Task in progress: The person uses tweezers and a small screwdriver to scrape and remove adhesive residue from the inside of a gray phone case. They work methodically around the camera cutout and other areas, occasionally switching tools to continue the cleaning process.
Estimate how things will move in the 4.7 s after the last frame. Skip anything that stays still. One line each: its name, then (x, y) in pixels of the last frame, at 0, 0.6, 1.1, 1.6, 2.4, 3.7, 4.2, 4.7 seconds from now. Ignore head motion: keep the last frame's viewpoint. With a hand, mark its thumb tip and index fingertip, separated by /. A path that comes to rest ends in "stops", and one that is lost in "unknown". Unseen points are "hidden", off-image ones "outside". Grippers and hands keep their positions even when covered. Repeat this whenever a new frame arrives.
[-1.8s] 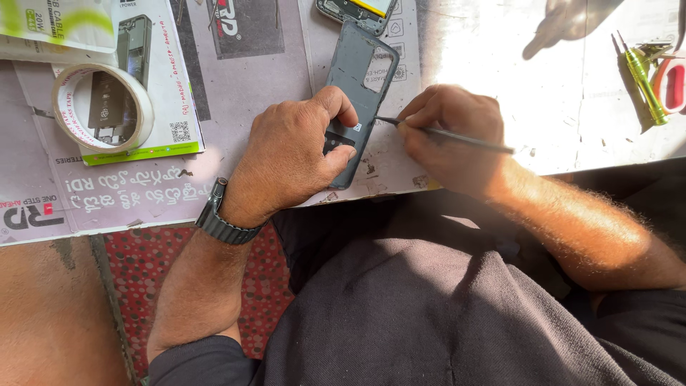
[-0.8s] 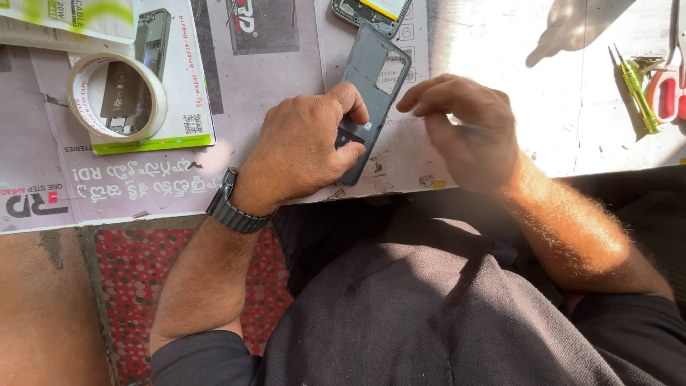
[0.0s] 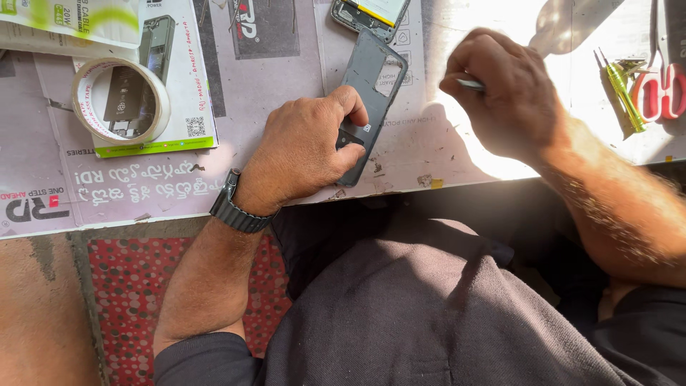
gray phone back cover: (362, 106) (358, 111) (359, 121) (359, 114) (356, 116) (358, 116) stops
metal tweezers: (472, 84) (470, 109) (468, 130) (458, 140) (454, 135) (447, 148) (455, 143) (454, 140)
left hand: (358, 149)/(356, 122) (358, 153)/(363, 128) (357, 141)/(371, 119) (366, 133)/(367, 116) (366, 132)/(363, 121) (367, 134)/(366, 120) stops
right hand: (434, 85)/(444, 80) outside/(494, 2) (433, 129)/(424, 114) (418, 137)/(421, 128) (405, 135)/(418, 127) (405, 137)/(421, 132) (410, 135)/(426, 130) (411, 136)/(425, 131)

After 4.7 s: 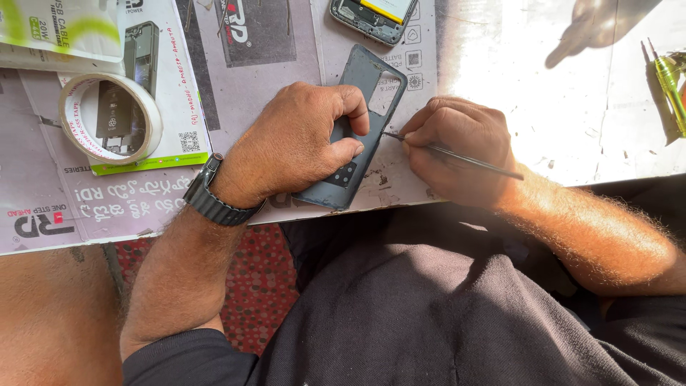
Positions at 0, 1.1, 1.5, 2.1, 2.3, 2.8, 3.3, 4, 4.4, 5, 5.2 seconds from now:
metal tweezers: (453, 154) (463, 139) (453, 156) (454, 152) (462, 145) (459, 143) (455, 144) (452, 147) (455, 147) (455, 148) (456, 142)
right hand: (406, 147)/(421, 144) (414, 128)/(430, 127) (412, 142)/(426, 137) (414, 140)/(426, 136) (412, 135)/(429, 132) (415, 129)/(431, 127) (414, 129)/(429, 129) (411, 133)/(425, 130) (413, 131)/(429, 128) (414, 135)/(430, 133) (416, 124)/(432, 124)

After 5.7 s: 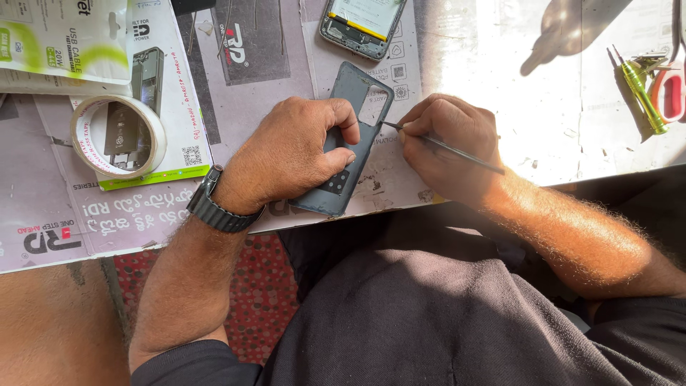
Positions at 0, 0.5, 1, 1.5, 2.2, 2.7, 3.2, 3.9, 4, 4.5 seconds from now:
metal tweezers: (442, 146) (457, 128) (480, 130) (404, 138) (464, 105) (525, 72) (454, 136) (453, 135) (462, 126) (458, 132)
right hand: (404, 132)/(419, 131) (411, 120)/(424, 119) (427, 122)/(433, 118) (396, 133)/(383, 122) (498, 7)/(509, 10) (458, 93)/(462, 84) (416, 130)/(433, 123) (416, 123)/(433, 120) (418, 117)/(435, 115) (418, 125)/(436, 120)

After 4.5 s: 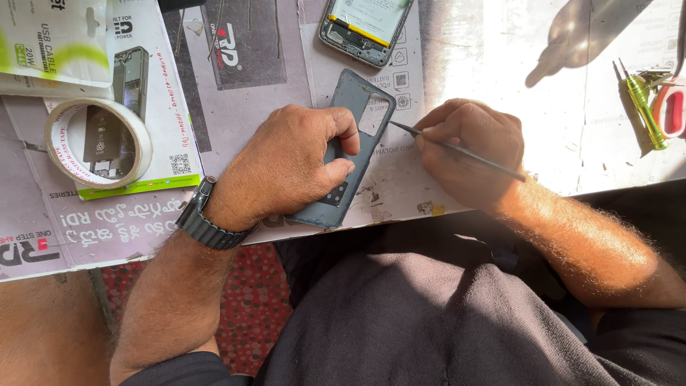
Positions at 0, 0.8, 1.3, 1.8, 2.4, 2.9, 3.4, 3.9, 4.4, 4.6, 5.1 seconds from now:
gray phone back cover: (343, 149) (341, 142) (340, 145) (347, 147) (348, 148) (349, 149) (347, 148) (345, 150) (346, 162) (347, 161) (353, 160)
metal tweezers: (457, 150) (442, 155) (453, 158) (456, 156) (452, 158) (457, 150) (460, 143) (454, 154) (479, 127) (470, 149) (463, 148)
left hand: (348, 165)/(350, 150) (348, 157)/(351, 143) (346, 157)/(370, 136) (351, 163)/(374, 140) (353, 165)/(373, 141) (353, 165)/(373, 141) (352, 166)/(373, 142) (351, 167)/(372, 143) (353, 176)/(363, 141) (356, 179)/(351, 128) (360, 176)/(352, 124)
right hand: (416, 140)/(435, 137) (408, 138)/(425, 137) (409, 135)/(426, 134) (407, 138)/(425, 136) (408, 138)/(425, 137) (408, 135)/(426, 134) (414, 127)/(430, 132) (404, 135)/(424, 134) (430, 117)/(448, 110) (420, 143)/(435, 134) (414, 136)/(428, 135)

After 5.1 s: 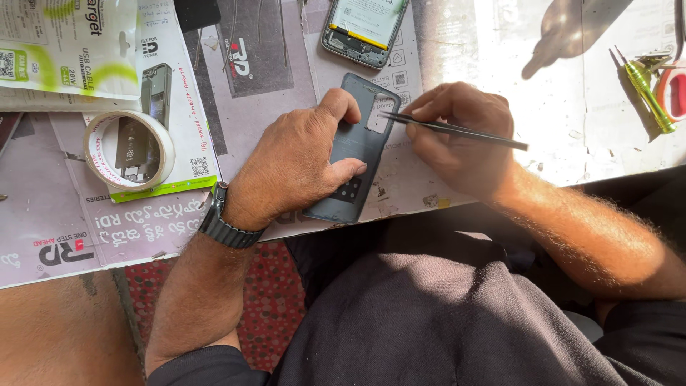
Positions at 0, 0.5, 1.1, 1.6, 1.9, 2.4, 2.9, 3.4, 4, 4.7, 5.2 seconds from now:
metal tweezers: (454, 130) (450, 155) (451, 145) (447, 130) (446, 128) (452, 137) (450, 128) (447, 122) (448, 122) (448, 121) (447, 139)
left hand: (360, 163)/(350, 115) (360, 149)/(342, 82) (362, 168)/(358, 102) (356, 174)/(359, 116) (353, 166)/(357, 116) (356, 167)/(358, 117) (354, 165)/(357, 114) stops
right hand: (408, 122)/(420, 120) (408, 154)/(426, 142) (409, 142)/(425, 133) (413, 144)/(416, 132) (413, 140)/(420, 134) (407, 134)/(418, 133) (408, 137)/(421, 133) (406, 124)/(418, 117) (407, 123)/(421, 118) (404, 135)/(418, 132) (408, 143)/(422, 146)

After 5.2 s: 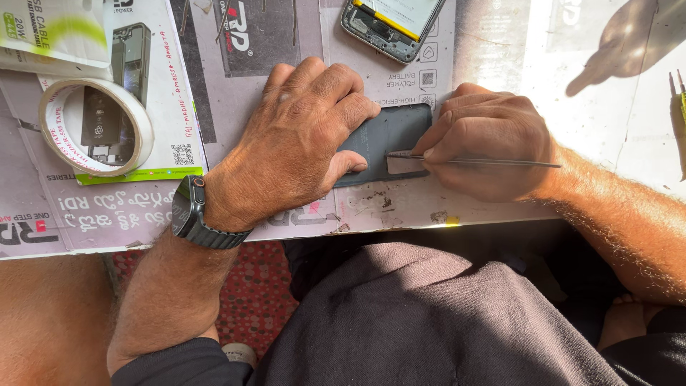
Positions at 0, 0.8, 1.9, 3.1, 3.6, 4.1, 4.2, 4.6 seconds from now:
metal tweezers: (474, 160) (479, 147) (480, 126) (514, 122) (513, 126) (509, 130) (509, 125) (506, 124)
left hand: (364, 171)/(372, 115) (363, 173)/(371, 117) (373, 158)/(345, 105) (383, 173)/(368, 77) (368, 165)/(388, 96) (366, 172)/(385, 103) stops
right hand: (428, 157)/(445, 164) (432, 149)/(440, 153) (422, 110)/(434, 104) (466, 119)/(480, 117) (459, 135)/(470, 126) (453, 134)/(469, 121) (453, 132)/(469, 119) (450, 136)/(464, 127)

